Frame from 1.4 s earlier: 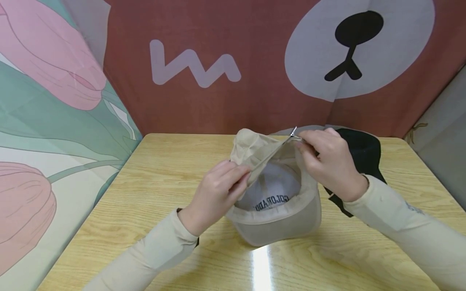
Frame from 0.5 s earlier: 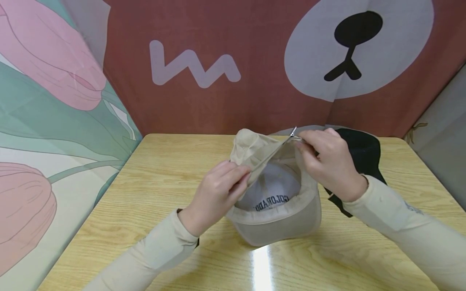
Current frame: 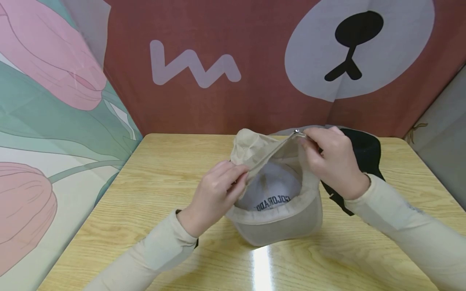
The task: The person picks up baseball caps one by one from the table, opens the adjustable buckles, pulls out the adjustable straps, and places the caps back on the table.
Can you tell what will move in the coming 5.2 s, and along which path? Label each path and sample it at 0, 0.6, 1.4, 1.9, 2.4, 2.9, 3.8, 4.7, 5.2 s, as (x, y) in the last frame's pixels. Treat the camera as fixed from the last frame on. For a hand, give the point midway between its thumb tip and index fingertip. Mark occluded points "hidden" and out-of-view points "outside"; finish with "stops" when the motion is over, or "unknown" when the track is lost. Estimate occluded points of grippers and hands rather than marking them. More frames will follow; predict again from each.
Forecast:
gray-beige COLORADO baseball cap: (276, 191) (275, 193) (277, 178) (276, 172) (277, 172) (278, 172) (274, 175) (262, 175) (254, 173)
left hand: (249, 174) (244, 168) (247, 173) (264, 192) (266, 193) (250, 186) (236, 194) (232, 192) (225, 186)
right hand: (304, 143) (301, 146) (298, 137) (298, 134) (298, 135) (299, 135) (302, 139) (292, 158) (290, 166)

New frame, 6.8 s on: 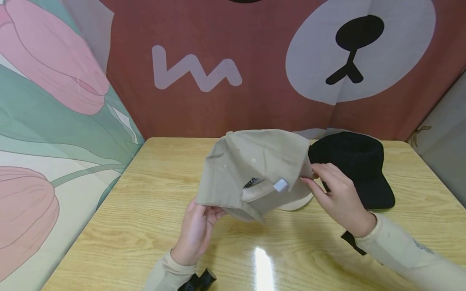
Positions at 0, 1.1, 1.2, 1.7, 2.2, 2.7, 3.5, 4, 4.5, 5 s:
gray-beige COLORADO baseball cap: (254, 173) (254, 161) (254, 160) (249, 157) (229, 156) (214, 160) (201, 163) (189, 165) (184, 166) (181, 166)
left hand: (219, 191) (233, 198) (234, 198) (234, 197) (219, 197) (205, 196) (193, 196) (183, 196) (177, 195) (173, 192)
right hand: (306, 177) (298, 183) (298, 183) (290, 185) (288, 185) (297, 188) (300, 193) stops

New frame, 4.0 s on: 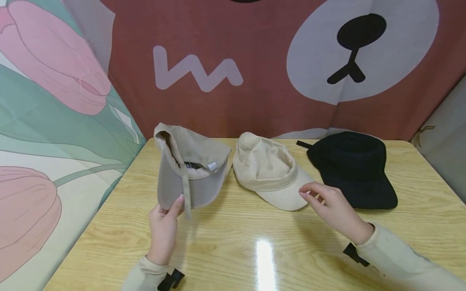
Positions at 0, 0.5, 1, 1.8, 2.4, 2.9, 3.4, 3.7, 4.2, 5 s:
gray-beige COLORADO baseball cap: (189, 165) (184, 166) (181, 166) (176, 161) (189, 156) (198, 156) (203, 159) (202, 160) (201, 161) (201, 163)
left hand: (183, 196) (177, 194) (174, 192) (166, 185) (169, 186) (184, 182) (202, 182) (204, 182) (210, 190) (210, 195)

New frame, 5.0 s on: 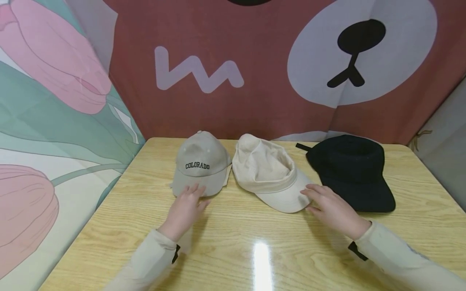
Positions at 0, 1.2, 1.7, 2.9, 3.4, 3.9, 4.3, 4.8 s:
cream cap with brass buckle: (270, 173) (270, 173) (270, 173) (271, 161) (275, 157) (281, 151) stops
right hand: (307, 202) (305, 196) (304, 194) (311, 185) (316, 180) (327, 174) stops

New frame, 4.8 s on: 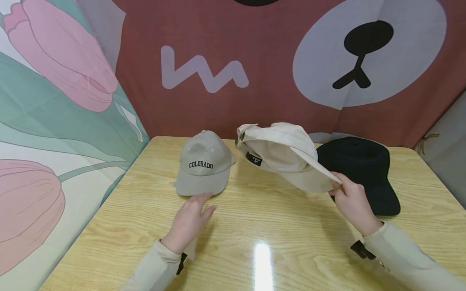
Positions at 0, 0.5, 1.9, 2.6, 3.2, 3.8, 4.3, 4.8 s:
cream cap with brass buckle: (284, 154) (279, 156) (265, 167) (259, 169) (258, 172) (257, 171) (256, 170) (255, 174)
left hand: (216, 201) (218, 193) (227, 183) (232, 181) (229, 178) (219, 172) (214, 170) (215, 175)
right hand: (333, 178) (331, 180) (320, 195) (318, 196) (313, 203) (309, 201) (306, 196) (316, 170)

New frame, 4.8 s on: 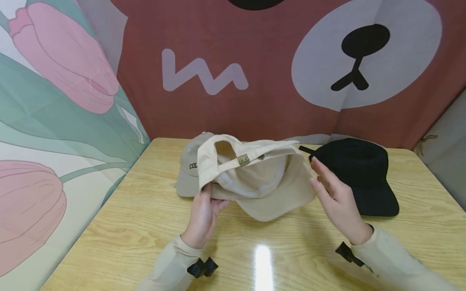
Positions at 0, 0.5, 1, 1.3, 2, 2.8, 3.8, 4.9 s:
cream cap with brass buckle: (254, 175) (255, 175) (257, 176) (258, 175) (260, 177) (269, 182) (273, 184) (281, 191)
left hand: (214, 175) (216, 176) (218, 176) (221, 178) (228, 184) (248, 194) (235, 176) (257, 168)
right hand: (314, 170) (308, 162) (302, 159) (297, 159) (296, 154) (292, 149) stops

